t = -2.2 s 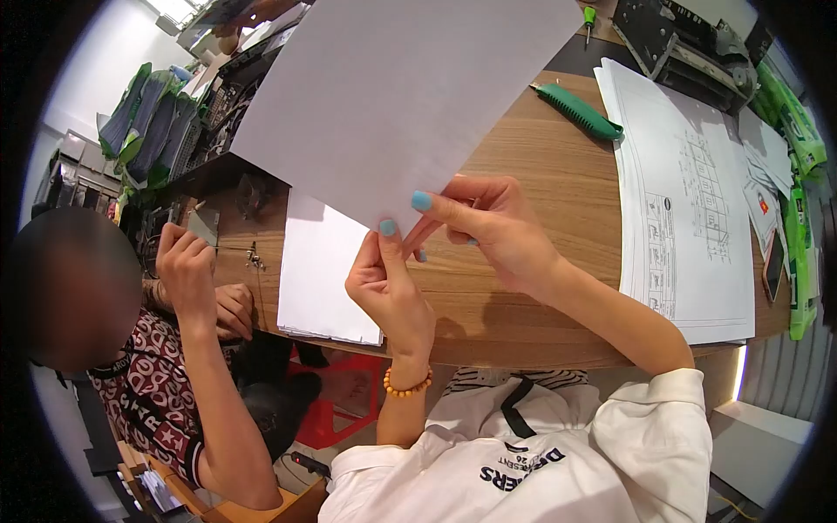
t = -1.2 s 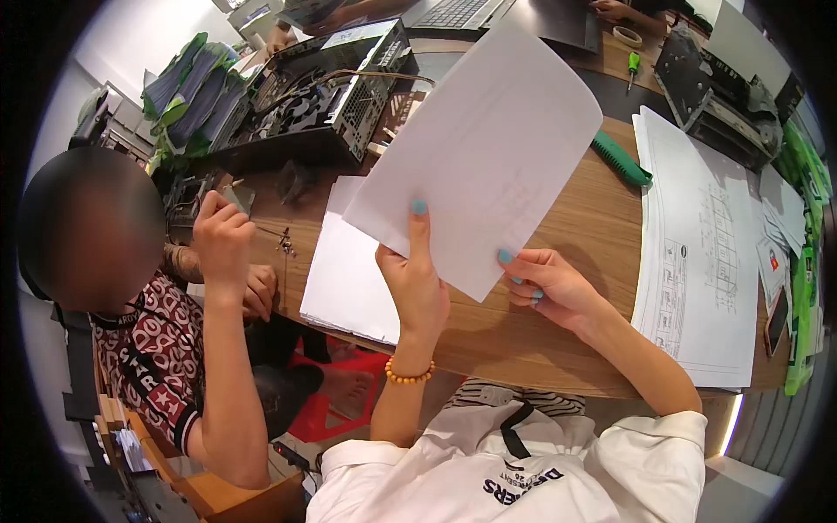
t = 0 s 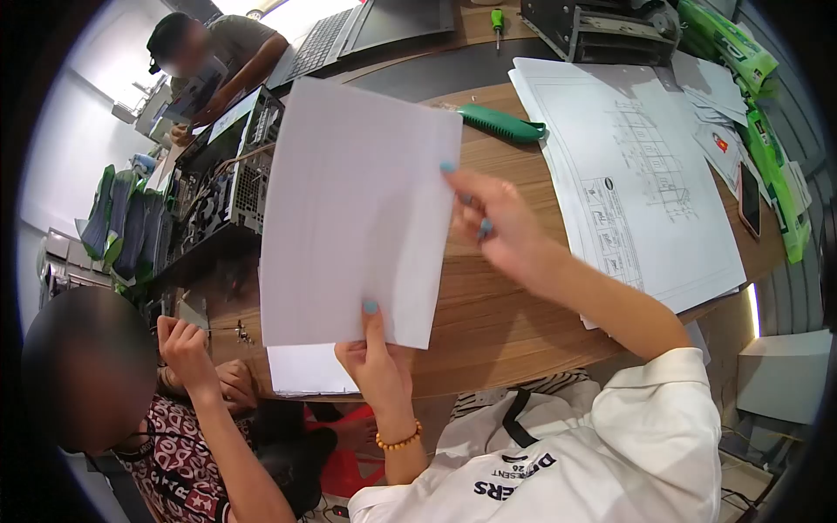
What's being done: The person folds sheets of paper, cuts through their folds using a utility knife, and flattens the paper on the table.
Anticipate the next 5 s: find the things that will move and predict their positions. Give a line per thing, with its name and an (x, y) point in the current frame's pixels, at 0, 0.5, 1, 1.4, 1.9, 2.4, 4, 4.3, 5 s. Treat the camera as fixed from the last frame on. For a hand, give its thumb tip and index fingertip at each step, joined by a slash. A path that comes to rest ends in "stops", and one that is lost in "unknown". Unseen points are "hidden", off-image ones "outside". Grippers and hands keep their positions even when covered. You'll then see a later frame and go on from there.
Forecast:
folded white paper sheets: (360, 213) (360, 227) (419, 215) (418, 221) stops
green utility knife: (497, 123) (497, 123) (479, 113) (487, 157) (587, 255) (551, 275) (549, 286) (546, 280) (545, 277)
left hand: (364, 308)/(372, 302) (370, 320)/(364, 304) (478, 292)/(467, 230) (441, 253)/(444, 214) (445, 234)/(444, 197) (452, 235)/(443, 196) (455, 237)/(442, 196) unknown
right hand: (440, 177)/(455, 199) (444, 228)/(433, 230) (477, 116)/(492, 102) (490, 174)/(501, 142) (607, 271)/(591, 236) (578, 295)/(569, 262) (568, 307)/(553, 264) (564, 298)/(551, 257) (561, 296)/(551, 254)

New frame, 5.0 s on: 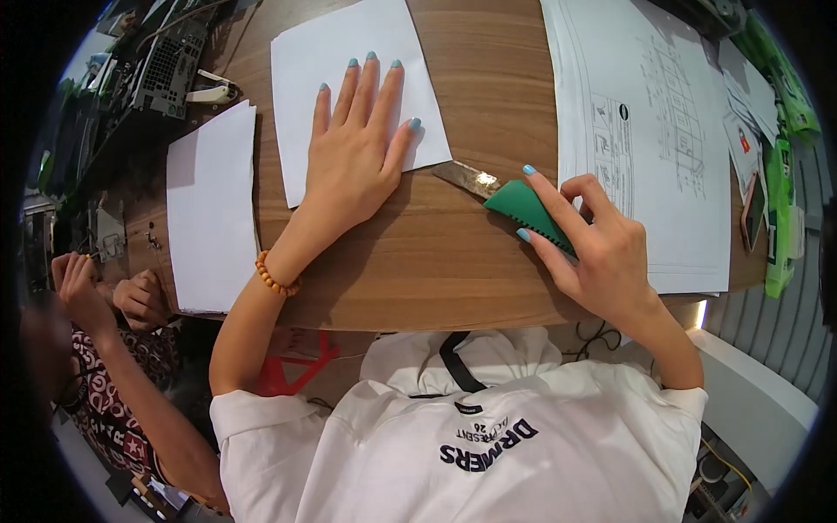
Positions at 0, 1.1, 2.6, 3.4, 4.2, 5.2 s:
folded white paper sheets: (354, 94) (356, 92) (336, 79) (337, 80) (341, 73) (344, 74)
green utility knife: (518, 203) (508, 161) (473, 51) (475, 60) (469, 45) (485, 49)
left hand: (402, 123)/(396, 68) (397, 124)/(398, 68) (402, 129)/(394, 67) (391, 71)/(366, 27) (393, 72)/(380, 22) (414, 85)/(362, 29)
right hand: (534, 234)/(535, 176) (526, 193)/(521, 133) (485, 82)/(478, 33) (487, 91)/(484, 46) (485, 75)/(473, 27) (503, 82)/(496, 35)

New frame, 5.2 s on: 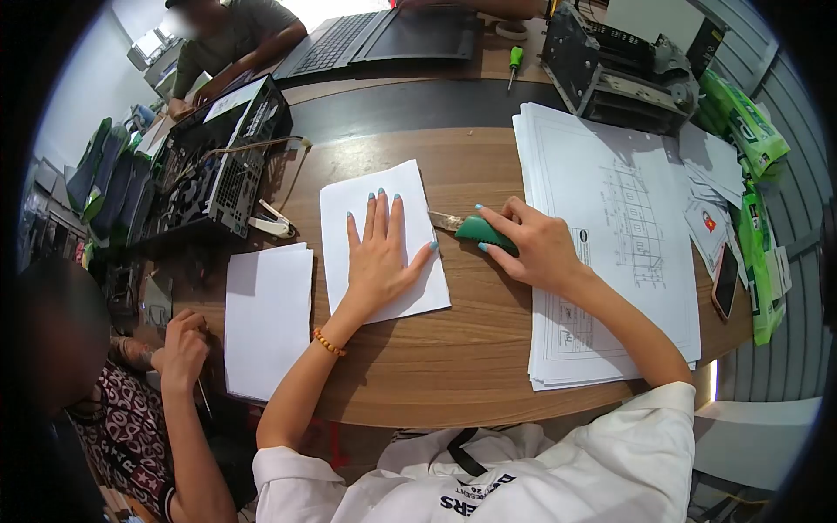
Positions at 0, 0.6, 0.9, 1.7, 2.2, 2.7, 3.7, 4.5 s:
folded white paper sheets: (382, 241) (383, 240) (383, 239) (381, 242) (380, 243) (375, 242) (426, 277) (379, 282)
green utility knife: (476, 230) (469, 208) (465, 199) (496, 128) (495, 166) (501, 173) hidden (528, 215)
left hand: (429, 247)/(392, 198) (429, 249)/(406, 199) (428, 249)/(421, 202) (428, 250)/(420, 205) (395, 232)/(391, 205) (361, 222)/(358, 199) (317, 268)/(340, 242) (327, 313)/(298, 294)
right hand: (490, 247)/(485, 210) (479, 222)/(467, 187) (473, 215)/(467, 180) (492, 151)/(496, 121) (468, 169)/(476, 144) (384, 223)/(375, 197) (455, 220)/(424, 198) (548, 245)/(551, 217)

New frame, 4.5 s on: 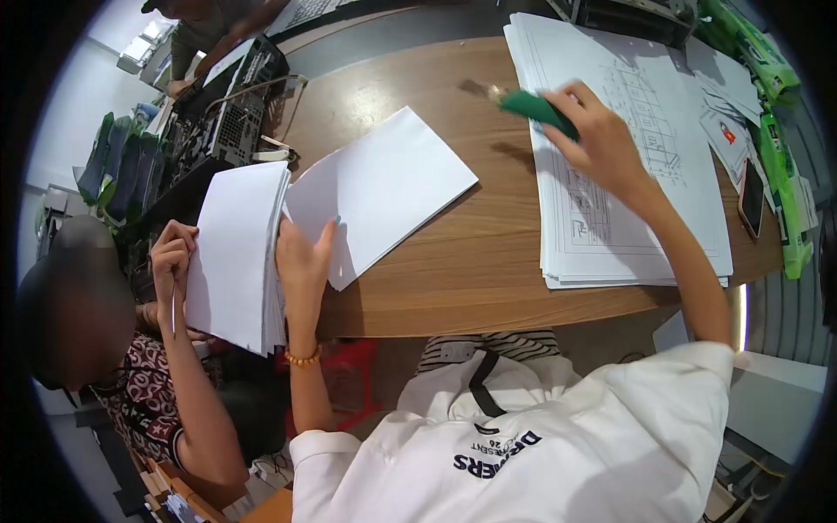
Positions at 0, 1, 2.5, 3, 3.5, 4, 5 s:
folded white paper sheets: (379, 190) (439, 203) stops
green utility knife: (526, 107) (582, 200) (575, 161) (580, 152) (569, 138) (556, 130) (540, 120)
left hand: (328, 226)/(299, 211) (498, 203)/(447, 142) (497, 209)/(515, 179) (498, 206)/(514, 175) (499, 206)/(514, 180) (501, 206)/(512, 181) (508, 208)/(517, 184)
right hand: (547, 129)/(545, 100) (612, 223)/(607, 187) (596, 170)/(583, 140) (597, 155)/(578, 129) (584, 139)/(560, 116) (570, 134)/(543, 108) (553, 128)/(525, 100)

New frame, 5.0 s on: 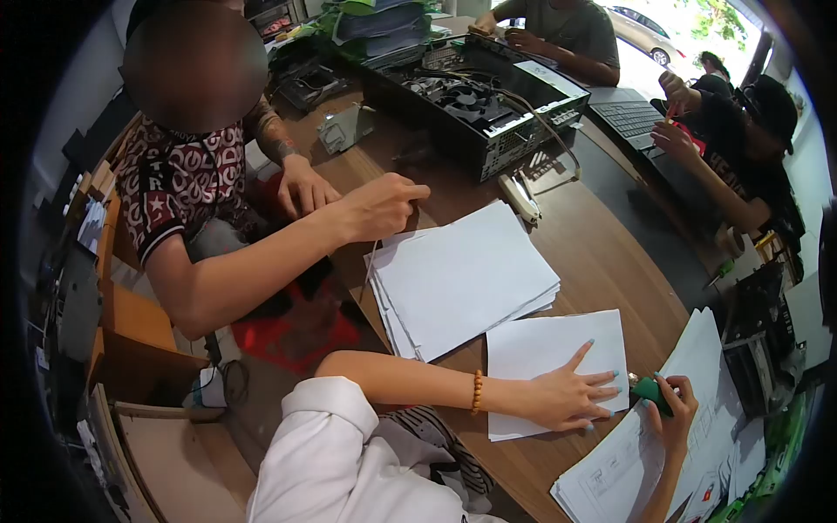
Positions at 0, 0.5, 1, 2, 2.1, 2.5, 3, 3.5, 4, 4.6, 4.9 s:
folded white paper sheets: (556, 370) (558, 369) (555, 371) (570, 374) (570, 375) (575, 377) (572, 374) (566, 374) stops
green utility knife: (649, 390) (650, 380) (651, 363) (673, 421) (671, 424) (667, 425) (648, 363) (643, 344) (645, 341) (643, 335) (650, 331)
left hand: (588, 427)/(605, 418) (590, 427)/(606, 418) (588, 429)/(605, 418) (579, 413)/(615, 379) (580, 412)/(615, 379) (584, 396)/(622, 376) (587, 396)/(611, 392) (578, 394)/(609, 394) unknown
right hand: (651, 408)/(662, 379) (651, 397)/(662, 368) (653, 377)/(663, 349) (671, 436)/(683, 414) (670, 440)/(682, 418) (665, 440)/(676, 419) (648, 376)/(656, 357) (646, 355)/(653, 333) (647, 353)/(656, 332) (646, 347)/(653, 325) (654, 343)/(660, 321)

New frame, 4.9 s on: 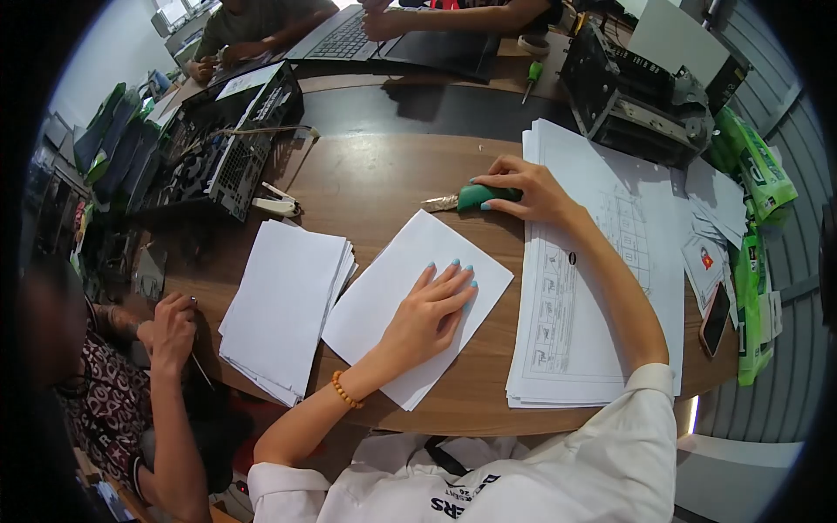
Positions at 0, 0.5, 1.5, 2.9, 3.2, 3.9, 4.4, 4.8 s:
green utility knife: (476, 197) (537, 178) (526, 232) (560, 288) (549, 281) (552, 278) (548, 261) (553, 243)
left hand: (453, 312)/(474, 289) (477, 332)/(470, 279) (448, 313)/(450, 289) (456, 312)/(450, 301) (459, 314)/(453, 302) (477, 328)/(487, 295) (476, 329)/(486, 294) (478, 333)/(482, 289)
right hand: (490, 202)/(479, 180) (547, 177)/(533, 193) (510, 261)/(519, 256) (575, 305)/(580, 275) (563, 302)/(567, 273) (562, 291)/(559, 263) (562, 271)/(551, 245) (566, 255)/(554, 229)

